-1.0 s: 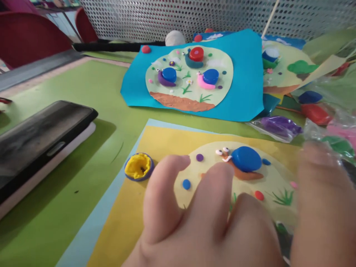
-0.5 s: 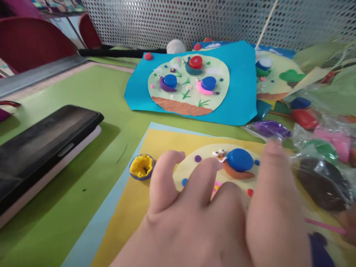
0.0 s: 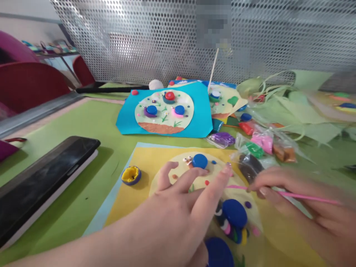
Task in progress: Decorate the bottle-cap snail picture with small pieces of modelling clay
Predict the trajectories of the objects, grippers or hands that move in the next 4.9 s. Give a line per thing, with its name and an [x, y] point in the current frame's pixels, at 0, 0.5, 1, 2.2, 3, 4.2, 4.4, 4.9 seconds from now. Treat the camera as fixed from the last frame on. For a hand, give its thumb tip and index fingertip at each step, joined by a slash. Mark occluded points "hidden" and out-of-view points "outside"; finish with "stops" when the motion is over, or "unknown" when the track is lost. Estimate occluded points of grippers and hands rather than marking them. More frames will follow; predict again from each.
pink clay sculpting tool: [286, 194] [285, 183] [286, 173] [294, 143] [301, 146] [243, 126] [241, 127] [236, 130]
left hand: [190, 225]/[227, 173] [187, 222]/[235, 169] [187, 225]/[229, 159] [179, 153]/[181, 129] [185, 167]/[172, 166] [155, 133]/[150, 127] [153, 132]/[148, 127] [209, 149]/[209, 137]
right hand: [263, 192]/[256, 195] [267, 178]/[263, 189] [262, 172]/[254, 171] [276, 165]/[266, 154] [288, 155]/[290, 147] [227, 150]/[224, 136] [215, 141]/[214, 129] [222, 150]/[219, 139]

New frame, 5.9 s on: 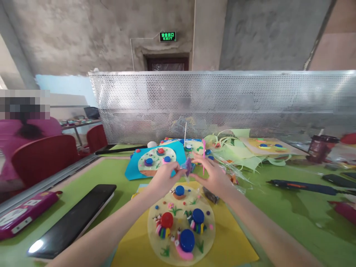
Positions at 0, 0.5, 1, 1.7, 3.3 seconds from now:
pink clay sculpting tool: [204, 157] [183, 172] [197, 166] [201, 167] [204, 167]
bag of purple clay: [189, 167] [180, 182] [181, 179] [194, 189] [193, 188]
left hand: [186, 171]/[182, 171] [184, 183]/[180, 191] [184, 183]/[178, 191] [176, 183]/[174, 179] [175, 172]/[166, 166]
right hand: [191, 171]/[190, 162] [179, 193]/[178, 188] [191, 179]/[188, 176] [192, 196]/[190, 179] [190, 194]/[190, 177]

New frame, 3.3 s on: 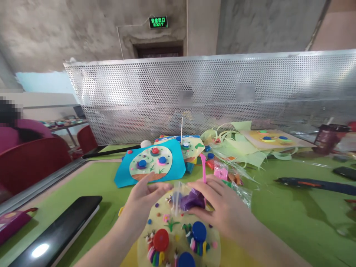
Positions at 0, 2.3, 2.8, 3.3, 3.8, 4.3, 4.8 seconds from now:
pink clay sculpting tool: [204, 174] [205, 166] [208, 165] [197, 173] [191, 179] [186, 192] [210, 167]
bag of purple clay: [191, 200] [203, 186] [206, 184] [201, 196] [199, 211] [193, 228] [213, 195]
right hand: [188, 210]/[187, 187] [195, 185]/[195, 181] [196, 182]/[196, 181] [194, 186]/[194, 191] [192, 195]/[189, 202] [189, 210]/[191, 218] [204, 178]/[204, 180]

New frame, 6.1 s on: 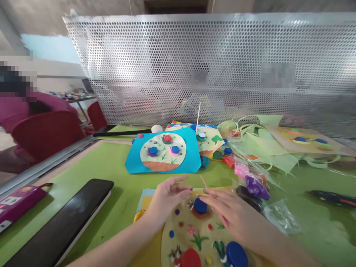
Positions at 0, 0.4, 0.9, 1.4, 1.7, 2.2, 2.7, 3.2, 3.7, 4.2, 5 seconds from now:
pink clay sculpting tool: [209, 190] [218, 194] [224, 200] [225, 200] [228, 194] [220, 187] [228, 180] [217, 183] [210, 183] [213, 183] [212, 185]
left hand: [189, 186]/[188, 180] [200, 201]/[196, 188] [209, 222]/[203, 191] [211, 219]/[202, 187] [208, 236]/[205, 190] [217, 262]/[222, 207] [220, 261]/[222, 206] outside/[226, 213] [220, 263]/[225, 210] [214, 254]/[213, 202] [207, 217]/[197, 193]
right hand: [224, 206]/[200, 198] [212, 212]/[204, 195] [211, 223]/[206, 202] [206, 235]/[207, 202] [208, 228]/[209, 195] [205, 228]/[206, 188] [208, 221]/[207, 184] [207, 225]/[201, 184] [203, 231]/[198, 185] stops

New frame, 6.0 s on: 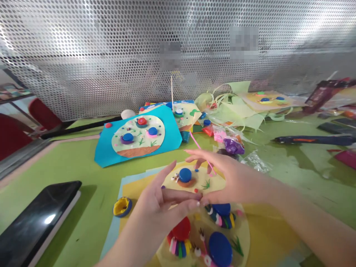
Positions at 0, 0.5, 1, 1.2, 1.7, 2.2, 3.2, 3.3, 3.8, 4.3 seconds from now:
pink clay sculpting tool: [202, 152] [203, 153] [203, 153] [203, 153] [204, 153] [203, 154] [197, 157] [196, 158] [199, 155] [204, 153]
left hand: [199, 195]/[173, 164] [193, 187]/[173, 164] [190, 182]/[172, 162] [183, 179]/[170, 164] [182, 186]/[172, 165] [184, 187]/[174, 168] [192, 193]/[182, 169] [193, 196]/[184, 170] [178, 187]/[180, 170] [171, 180]/[174, 171]
right hand: [200, 200]/[187, 150] [198, 200]/[187, 151] [197, 197]/[187, 151] [196, 198]/[186, 151] [197, 201]/[187, 151] [196, 203]/[185, 153] [189, 213]/[180, 158] [187, 218]/[177, 160] [196, 214]/[183, 157] [199, 207]/[188, 154]

